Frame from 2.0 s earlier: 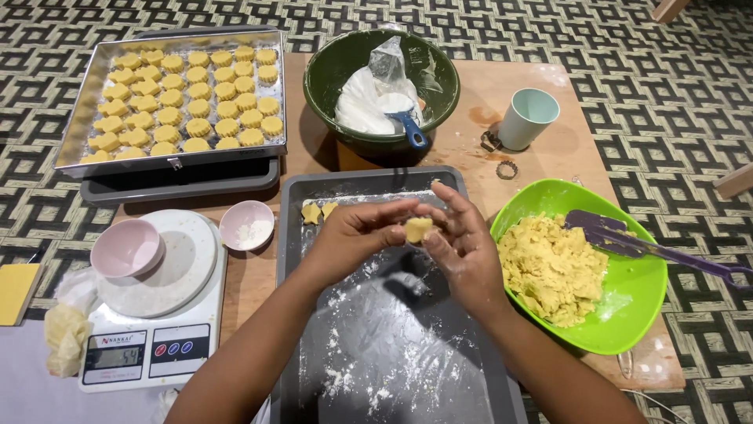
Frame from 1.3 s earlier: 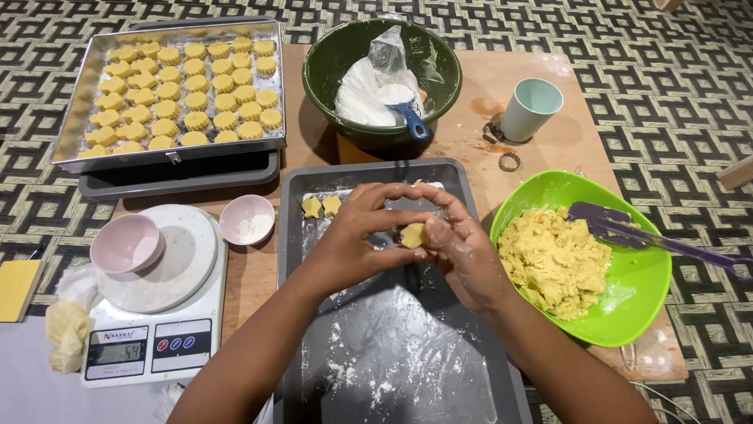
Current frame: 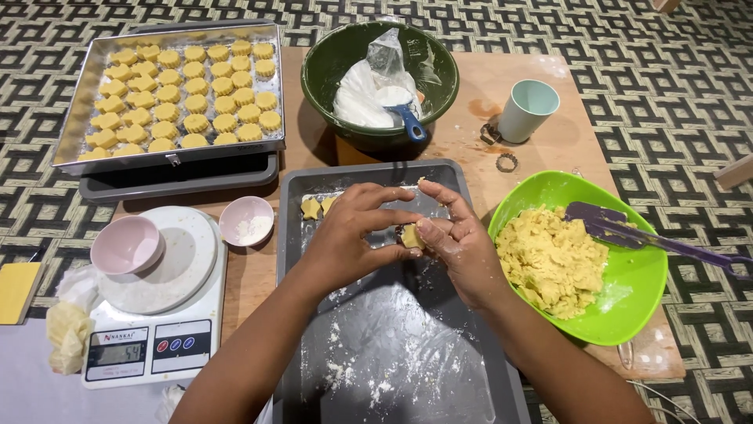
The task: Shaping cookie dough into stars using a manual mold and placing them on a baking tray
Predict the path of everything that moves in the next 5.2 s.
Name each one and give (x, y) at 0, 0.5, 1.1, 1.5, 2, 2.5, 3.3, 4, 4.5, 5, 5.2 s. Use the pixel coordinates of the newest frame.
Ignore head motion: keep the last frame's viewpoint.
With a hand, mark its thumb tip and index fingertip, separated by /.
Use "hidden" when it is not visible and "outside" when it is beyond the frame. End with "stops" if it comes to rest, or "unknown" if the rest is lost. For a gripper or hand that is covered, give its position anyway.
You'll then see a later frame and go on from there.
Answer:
right hand: (423, 224)/(425, 190) (418, 231)/(422, 191) (416, 231)/(417, 188) (428, 224)/(420, 188) (446, 211)/(428, 183) (432, 220)/(432, 188) (434, 220)/(422, 191) (432, 222)/(419, 191) (429, 224)/(416, 187) (428, 222)/(420, 185) (412, 233)/(422, 184)

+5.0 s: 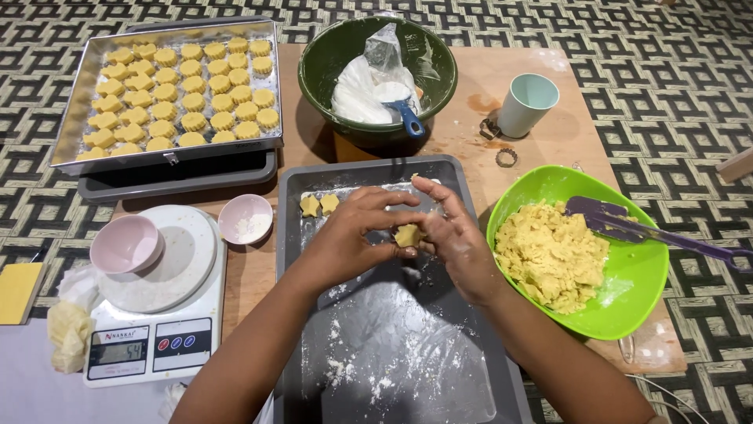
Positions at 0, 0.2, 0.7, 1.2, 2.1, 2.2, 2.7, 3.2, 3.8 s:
right hand: (427, 218)/(418, 181) (411, 229)/(420, 180) (419, 219)/(418, 179) (416, 226)/(414, 180) (412, 225)/(412, 176) (412, 226)/(412, 178) (406, 238)/(413, 178) (420, 219)/(407, 175) (414, 227)/(413, 178)

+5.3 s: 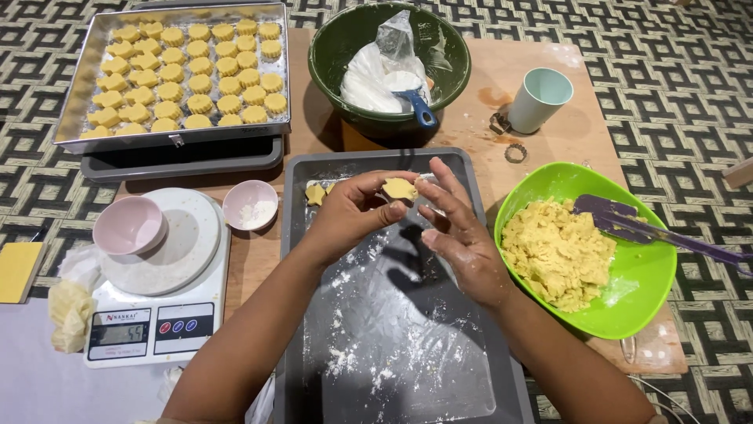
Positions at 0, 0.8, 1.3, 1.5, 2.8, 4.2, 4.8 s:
metal star cookie cutter: (397, 192) (406, 207) (420, 237) (418, 243) (423, 256) stops
star-shaped piece of cookie dough: (399, 188) (409, 205) (427, 236) (422, 244) (433, 258) stops
left hand: (411, 210)/(415, 175) (415, 231)/(418, 189) (426, 255)/(435, 217) (429, 260)/(435, 225) (423, 262)/(438, 241) (424, 264)/(434, 241) (432, 271)/(438, 238)
right hand: (425, 235)/(419, 181) (594, 225)/(602, 214) (452, 244)/(456, 200) (429, 251)/(437, 201) (461, 239)/(453, 190) (427, 264)/(445, 195) (456, 229)/(441, 184)

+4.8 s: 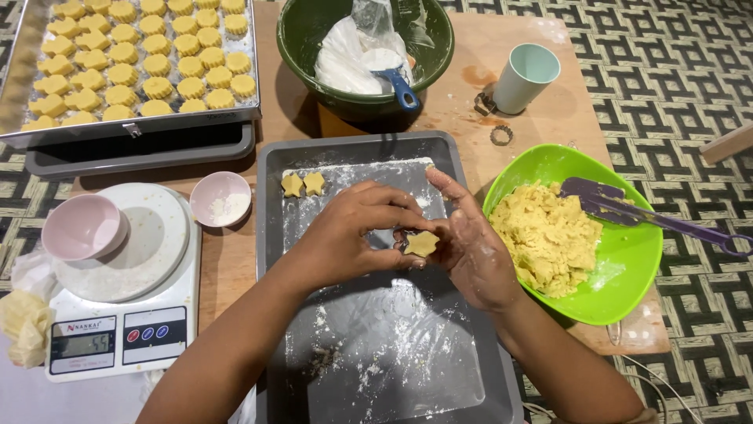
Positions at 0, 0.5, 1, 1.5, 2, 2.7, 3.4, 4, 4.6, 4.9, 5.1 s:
metal star cookie cutter: (411, 243) (410, 240) (410, 215) (404, 216) (410, 220) (410, 231) (414, 225) (403, 215) (408, 219) stops
star-shaped piece of cookie dough: (421, 244) (423, 240) (411, 212) (412, 215) (413, 218) (416, 231) (422, 224) (405, 212) (410, 217) stops
left hand: (422, 262)/(428, 227) (421, 261)/(427, 220) (415, 231)/(415, 194) (410, 232)/(415, 196) (416, 232)/(421, 195) (419, 246)/(432, 207) (424, 263)/(433, 192) (424, 242)/(420, 188) (429, 247)/(430, 190) (426, 245)/(428, 196) (428, 248)/(429, 200)
right hand: (447, 217)/(430, 169) (418, 247)/(436, 173) (452, 215)/(449, 168) (448, 216)/(439, 173) (435, 217)/(436, 181) (435, 222)/(425, 188) (425, 226)/(424, 189) (448, 234)/(435, 182) (453, 228)/(440, 176) stops

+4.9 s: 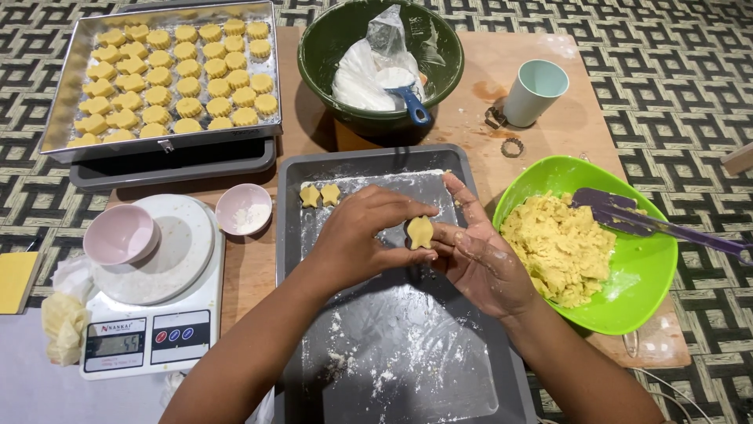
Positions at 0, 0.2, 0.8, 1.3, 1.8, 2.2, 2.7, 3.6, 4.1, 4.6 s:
metal star cookie cutter: (418, 233) (419, 236) (420, 240) (415, 247) (414, 237) (411, 242) (410, 241) (415, 249) stops
star-shaped piece of cookie dough: (420, 232) (422, 235) (423, 239) (422, 248) (420, 234) (422, 242) (419, 241) (425, 250) stops
left hand: (435, 256)/(436, 209) (437, 260)/(437, 213) (437, 265)/(440, 218) (433, 276)/(445, 226) (430, 265)/(436, 215) (429, 266)/(441, 221) (427, 260)/(439, 226) (429, 265)/(443, 232) (429, 266)/(445, 237) (428, 270)/(446, 239)
right hand: (460, 239)/(450, 185) (461, 239)/(448, 186) (461, 239)/(447, 187) (454, 246)/(441, 196) (452, 251)/(437, 195) (451, 247)/(435, 194) stops

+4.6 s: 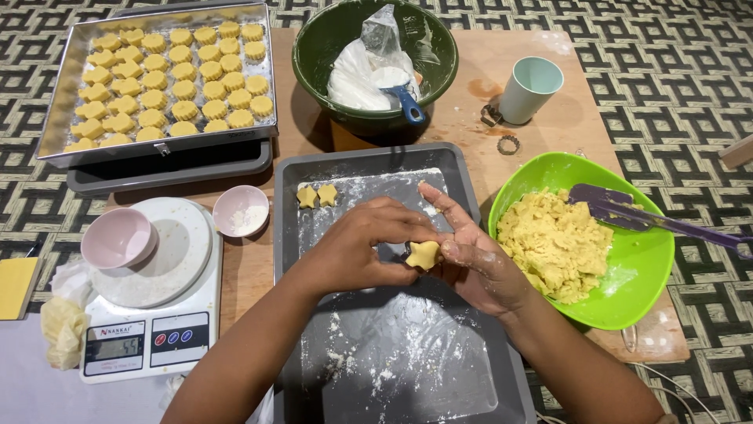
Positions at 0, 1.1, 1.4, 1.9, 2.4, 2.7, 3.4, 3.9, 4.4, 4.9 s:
metal star cookie cutter: (413, 253) (419, 233) (414, 231) (410, 229) (415, 231) (413, 227) (261, 343) (267, 343) (271, 341) (273, 341)
star-shaped piece of cookie dough: (422, 254) (418, 243) (414, 232) (409, 229) (414, 231) (419, 227) (391, 291) (354, 232) (336, 194) (334, 197)
left hand: (423, 269)/(440, 238) (406, 247)/(419, 232) (428, 266)/(414, 211) (421, 245)/(407, 215) (419, 245)/(411, 215) (415, 244)/(410, 210) (271, 358)/(267, 317) (278, 357)/(271, 320) (283, 356)/(275, 318) (284, 356)/(278, 319)
right hand: (448, 250)/(426, 197) (435, 232)/(414, 207) (451, 220)/(419, 196) (453, 221)/(418, 193) (450, 223)/(417, 196) (443, 228)/(416, 200) (389, 307)/(365, 284) (355, 232)/(340, 207) (336, 196)/(321, 160) (334, 201)/(314, 151)

